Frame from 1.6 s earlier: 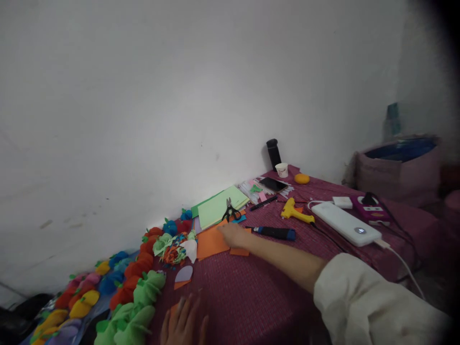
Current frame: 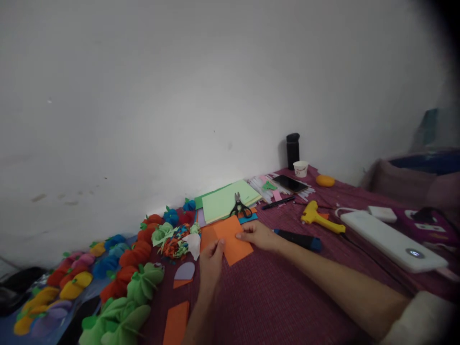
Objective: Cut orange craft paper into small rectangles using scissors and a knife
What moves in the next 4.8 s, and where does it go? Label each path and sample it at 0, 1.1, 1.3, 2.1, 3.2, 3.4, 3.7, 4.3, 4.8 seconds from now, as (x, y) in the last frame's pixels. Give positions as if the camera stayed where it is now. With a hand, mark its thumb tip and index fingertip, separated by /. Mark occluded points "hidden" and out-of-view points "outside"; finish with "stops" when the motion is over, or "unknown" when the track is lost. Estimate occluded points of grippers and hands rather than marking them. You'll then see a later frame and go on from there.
small folded orange paper: (234, 241) (234, 247) (235, 247) (235, 252) (240, 247) (241, 242) (240, 244) (240, 266) (242, 257)
left hand: (227, 241)/(229, 244) (223, 250)/(227, 246) (222, 250)/(226, 245) (229, 244)/(230, 244) (224, 242)/(232, 249) (224, 241)/(233, 252) (231, 245)/(237, 256) (239, 252)/(238, 256) (224, 245)/(224, 256)
right hand: (236, 237)/(243, 242) (244, 242)/(235, 244) (246, 241)/(235, 243) (238, 238)/(237, 241) (242, 237)/(247, 243) (243, 232)/(247, 237) (243, 233)/(247, 238) (241, 251)/(246, 257) (244, 244)/(251, 250)

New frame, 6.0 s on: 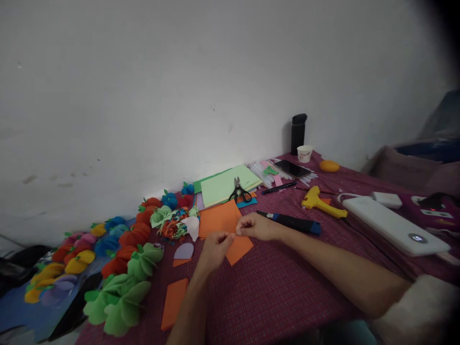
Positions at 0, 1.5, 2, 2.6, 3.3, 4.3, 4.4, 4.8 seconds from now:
small folded orange paper: (239, 248) (245, 237) (243, 246) (237, 240) (245, 250) (172, 300) (175, 300) (178, 303)
left hand: (235, 235)/(232, 247) (232, 235)/(231, 248) (236, 234)/(232, 247) (232, 233)/(229, 244) (221, 264)/(226, 278) (163, 304)/(165, 294) (164, 305)/(165, 294) (164, 309)/(167, 299)
right hand: (238, 234)/(240, 236) (243, 221)/(245, 224) (239, 229)/(241, 232) (242, 215)/(245, 222) (237, 238)/(242, 241) (233, 268)/(239, 272) stops

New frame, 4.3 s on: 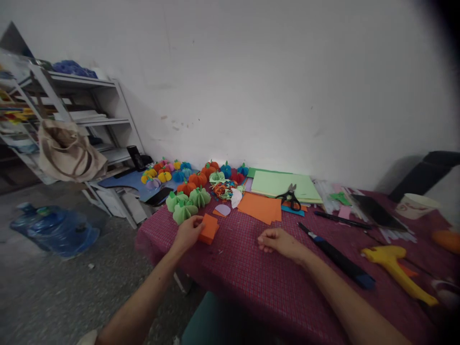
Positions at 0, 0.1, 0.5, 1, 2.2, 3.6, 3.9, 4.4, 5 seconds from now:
small folded orange paper: (208, 227) (209, 229) (210, 232) (212, 229) (211, 233) (206, 234) (206, 231) (207, 239) hidden
left hand: (205, 224)/(206, 221) (204, 226)/(205, 221) (203, 228)/(205, 225) (218, 234)/(210, 218) (199, 250)/(200, 237) (208, 271)/(204, 241) (210, 258)/(206, 232) (209, 265)/(206, 241) (222, 245)/(223, 227)
right hand: (259, 240)/(260, 247) (259, 240)/(261, 248) (259, 241)/(261, 249) (259, 241)/(261, 249) (214, 233)/(209, 222) (202, 236)/(203, 222) (201, 241)/(198, 225) (197, 245)/(197, 228) (244, 218)/(246, 210)

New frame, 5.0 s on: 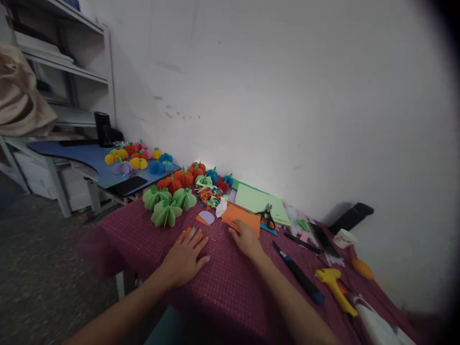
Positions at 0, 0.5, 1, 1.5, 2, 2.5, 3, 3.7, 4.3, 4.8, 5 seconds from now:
orange paper sheet: (241, 218) (243, 217) (264, 210) (254, 237) (255, 234) (260, 242) (260, 247) (262, 252) stops
left hand: (208, 257)/(210, 237) (208, 262)/(210, 239) (223, 224)/(228, 231) (256, 225)/(257, 231) (255, 222)/(258, 229) (260, 232)/(261, 238) (260, 233)/(263, 235) (255, 233)/(259, 236) (260, 233)/(266, 230) (258, 235)/(263, 235) (255, 234)/(257, 237)
right hand: (231, 230)/(232, 222) (251, 226)/(249, 229) (282, 229)/(276, 226) (288, 230)/(282, 222) (271, 236)/(262, 239) (274, 237)/(267, 238) (276, 239)/(268, 235) (277, 241)/(274, 240) stops

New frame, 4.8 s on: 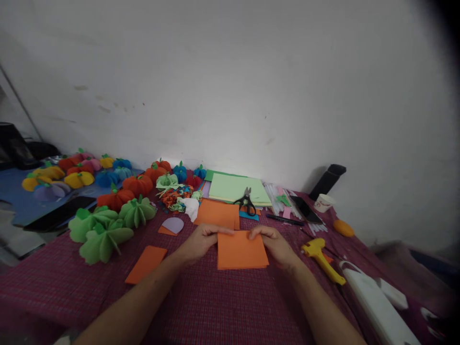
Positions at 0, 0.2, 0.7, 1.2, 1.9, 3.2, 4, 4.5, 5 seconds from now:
orange paper sheet: (241, 250) (241, 249) (240, 249) (240, 250) (240, 250) (231, 271) stops
left hand: (227, 237)/(234, 235) (224, 237)/(227, 239) (221, 238)/(225, 242) (221, 239)/(224, 242) (221, 237)/(224, 237) (234, 250)/(228, 262) (234, 252)/(230, 263) (234, 253)/(233, 262) (234, 253)/(226, 264)
right hand: (253, 236)/(250, 239) (253, 237)/(250, 239) (254, 238)/(250, 240) (254, 240)/(251, 241) (261, 235)/(251, 241) (240, 251)/(238, 260) (240, 252)/(238, 260) (239, 251)/(237, 256) (233, 248)/(235, 258)

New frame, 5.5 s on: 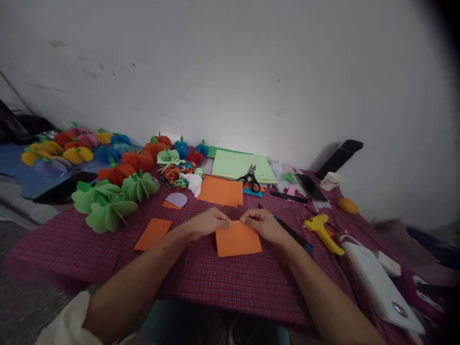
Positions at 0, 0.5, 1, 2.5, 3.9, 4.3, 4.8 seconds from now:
orange paper sheet: (238, 239) (251, 227) (240, 237) (227, 250) (239, 246) stops
black and blue utility knife: (293, 234) (293, 234) (293, 234) (293, 234) (277, 228) (286, 243) (282, 314)
left hand: (237, 225)/(231, 235) (229, 218)/(228, 228) (238, 217)/(237, 228) (229, 233)/(226, 240) (242, 279)/(253, 247) (241, 259)/(245, 249) (247, 250)/(243, 253)
right hand: (242, 220)/(242, 227) (255, 211)/(256, 215) (244, 217)/(244, 223) (239, 235)/(240, 239) (279, 233)/(280, 219) (290, 248)/(285, 233) (290, 320)/(274, 286)

